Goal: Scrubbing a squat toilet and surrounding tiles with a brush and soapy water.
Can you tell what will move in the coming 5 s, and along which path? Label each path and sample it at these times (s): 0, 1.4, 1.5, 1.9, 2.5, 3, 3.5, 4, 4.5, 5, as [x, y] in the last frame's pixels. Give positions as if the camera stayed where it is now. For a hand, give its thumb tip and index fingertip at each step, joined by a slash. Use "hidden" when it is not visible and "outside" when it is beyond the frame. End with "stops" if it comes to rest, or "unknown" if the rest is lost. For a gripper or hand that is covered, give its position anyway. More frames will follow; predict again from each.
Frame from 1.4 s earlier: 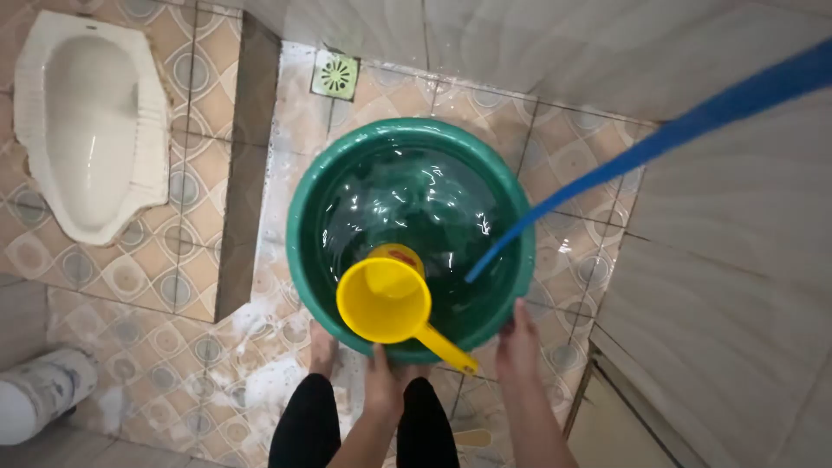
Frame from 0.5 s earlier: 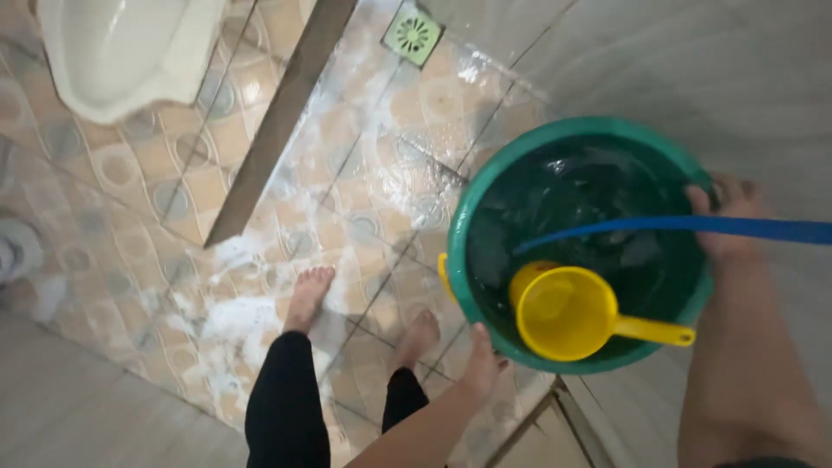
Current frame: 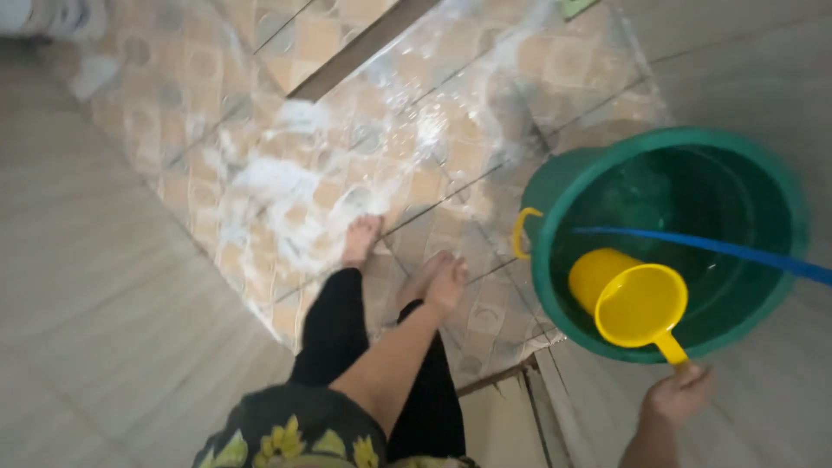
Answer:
yellow water dipper: [633, 302] hidden hidden hidden [633, 257] stops
scrub brush with white bristles: [386, 339] [386, 339] [386, 339] [377, 330] [231, 176] [254, 112] [244, 71] outside outside outside
left hand: [466, 265]/[463, 256] [377, 357]/[371, 354] [376, 356]/[364, 350] [373, 328]/[362, 326] [219, 183]/[183, 182] [216, 167]/[181, 155] [142, 78]/[136, 68] outside outside outside
right hand: [694, 360]/[709, 362] [393, 259]/[392, 246] [382, 255]/[379, 244] [367, 236]/[360, 228] [241, 189]/[234, 200] [226, 114]/[252, 102] [217, 66]/[255, 42] outside outside outside

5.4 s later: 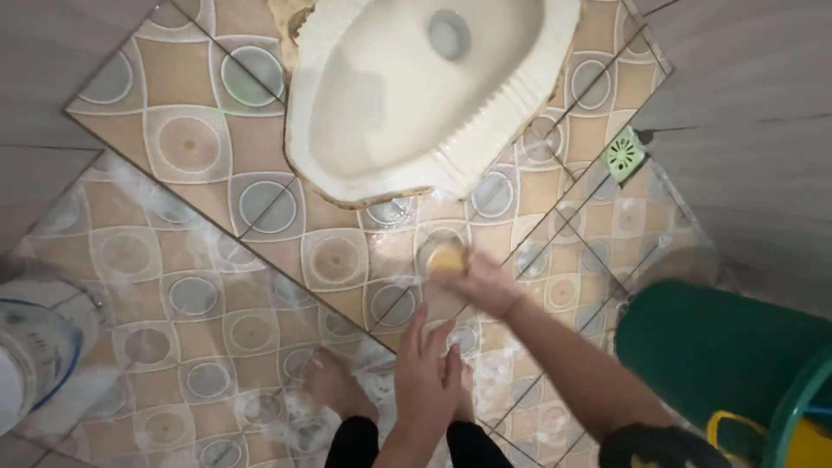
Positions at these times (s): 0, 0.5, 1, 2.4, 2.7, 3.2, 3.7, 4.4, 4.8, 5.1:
scrub brush with white bristles: [449, 261] [452, 185] [486, 169] [224, 182] [212, 176] outside outside outside outside outside
left hand: [453, 348]/[449, 322] [449, 353]/[447, 324] [427, 353]/[425, 323] [347, 368]/[287, 341] [338, 327]/[288, 298] [309, 145]/[264, 103] outside outside outside outside
right hand: [450, 290]/[438, 274] [456, 211]/[440, 185] [487, 193]/[497, 193] [257, 215]/[202, 181] [237, 209]/[192, 175] [266, 14]/outside outside outside outside outside

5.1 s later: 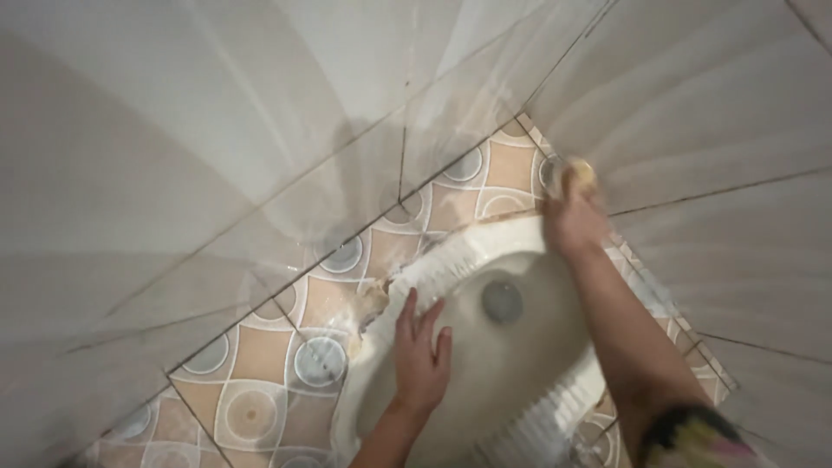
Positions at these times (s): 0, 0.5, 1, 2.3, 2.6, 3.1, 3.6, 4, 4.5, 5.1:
scrub brush with white bristles: [577, 179] [579, 177] [455, 196] [457, 258] [506, 250] [441, 250] [646, 284] [619, 251] [533, 142] [568, 181]
left hand: [446, 331]/[440, 302] [434, 338]/[430, 312] [421, 350]/[410, 319] [409, 389]/[397, 359] [429, 389]/[419, 359] [442, 373]/[436, 341] [444, 370]/[439, 341] [463, 372]/[461, 343] [465, 374]/[464, 344] [453, 375]/[454, 344]
right hand: [543, 199]/[573, 163] [547, 201]/[570, 164] [452, 221]/[450, 177] [455, 292]/[459, 262] [493, 284]/[496, 235] [441, 281]/[429, 239] [611, 300]/[627, 263] [597, 265]/[602, 235] [518, 165]/[518, 133] [555, 209]/[553, 176]

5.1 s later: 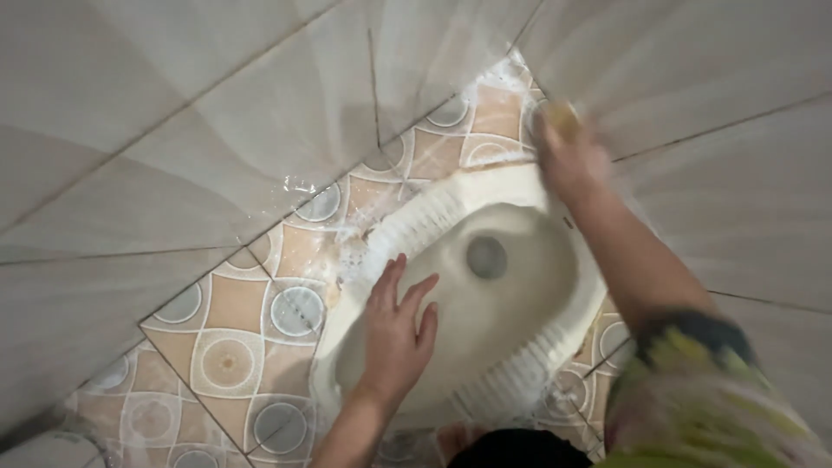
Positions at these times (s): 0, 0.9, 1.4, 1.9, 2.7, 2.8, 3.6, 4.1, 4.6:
scrub brush with white bristles: [560, 124] [619, 206] [683, 212] [703, 133] [539, 88] [573, 42] [390, 158] [425, 92] [448, 67]
left hand: [434, 312]/[436, 280] [472, 313]/[476, 284] [473, 322]/[478, 294] [465, 320]/[470, 291] [439, 305]/[441, 274] [428, 310]/[429, 280] [387, 341]/[382, 310] [384, 341]/[380, 309] [373, 343]/[372, 307]
right hand: [546, 154]/[545, 118] [615, 228]/[602, 198] [672, 234]/[659, 203] [679, 165]/[665, 134] [540, 119]/[528, 74] [573, 74]/[556, 24] [385, 148]/[431, 136] [405, 107]/[483, 95] [422, 82]/[509, 65]

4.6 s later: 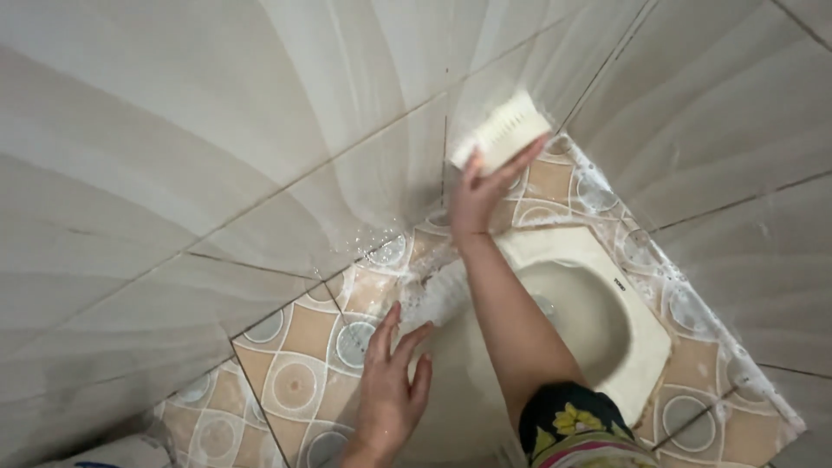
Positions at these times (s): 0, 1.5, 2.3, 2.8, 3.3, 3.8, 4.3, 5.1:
scrub brush with white bristles: [501, 137] [497, 181] [522, 140] [364, 246] [302, 263] [377, 152] [379, 178] [332, 286]
left hand: [425, 359]/[427, 326] [454, 359]/[456, 329] [418, 377]/[418, 344] [371, 411]/[364, 380] [341, 433]/[335, 398] [339, 431]/[331, 397] [353, 432]/[365, 430] [328, 442]/[335, 415]
right hand: [480, 147]/[550, 135] [494, 177]/[524, 172] [499, 153]/[566, 138] [369, 260]/[373, 254] [302, 280]/[328, 242] [371, 174]/[382, 160] [380, 201]/[409, 181] [351, 261]/[354, 261]

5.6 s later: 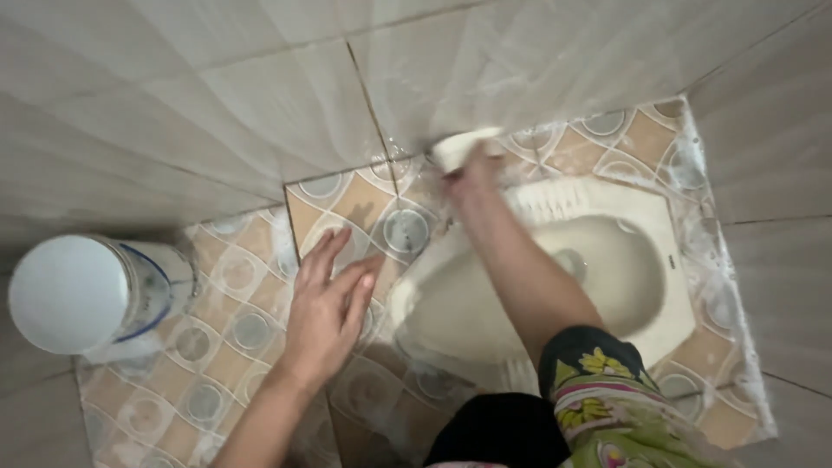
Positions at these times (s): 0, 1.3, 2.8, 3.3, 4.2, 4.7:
scrub brush with white bristles: [467, 149] [388, 182] [338, 194] [354, 190] [177, 100] [10, 95]
left hand: [370, 281]/[377, 262] [321, 325]/[323, 287] [260, 398]/[257, 364] [262, 398]/[262, 367] [248, 397]/[247, 362] [231, 399]/[231, 368]
right hand: [504, 136]/[488, 132] [404, 164]/[392, 165] [356, 206]/[324, 211] [371, 206]/[336, 209] [221, 154]/[168, 164] [103, 145]/outside

